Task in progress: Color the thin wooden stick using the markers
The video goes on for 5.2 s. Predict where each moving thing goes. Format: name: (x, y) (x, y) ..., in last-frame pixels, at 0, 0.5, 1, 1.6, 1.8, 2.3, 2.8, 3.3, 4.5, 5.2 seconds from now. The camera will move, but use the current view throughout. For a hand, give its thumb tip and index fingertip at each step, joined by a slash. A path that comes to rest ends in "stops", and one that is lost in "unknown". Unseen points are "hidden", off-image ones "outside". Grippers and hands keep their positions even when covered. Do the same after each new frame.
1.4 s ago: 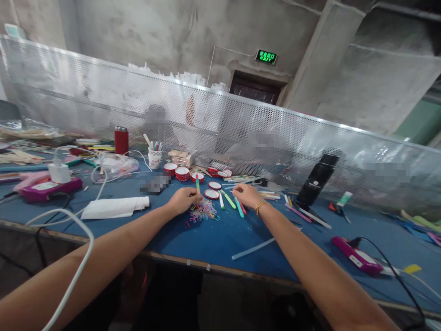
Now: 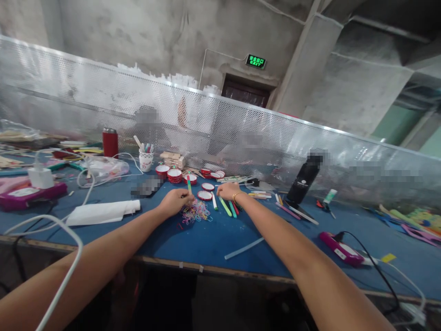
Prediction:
white marker with green end: (214, 201) (214, 201) (215, 198) (218, 202) (230, 195) (207, 184) (211, 193) (204, 199) (201, 201) (201, 201)
right hand: (219, 194)/(218, 192) (214, 197)/(217, 197) (217, 202)/(220, 200) (226, 205)/(225, 203) (228, 194)/(227, 193) (209, 177)/(215, 183) (203, 189)/(205, 190) (200, 197)/(200, 198) (198, 197)/(198, 201) (197, 198)/(197, 201)

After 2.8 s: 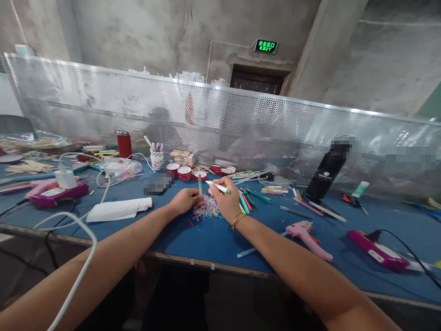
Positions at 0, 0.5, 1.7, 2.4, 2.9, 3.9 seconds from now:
white marker with green end: (219, 188) (213, 194) (210, 197) stops
right hand: (211, 184)/(213, 185) (209, 192)/(209, 193) (207, 193)/(206, 197) stops

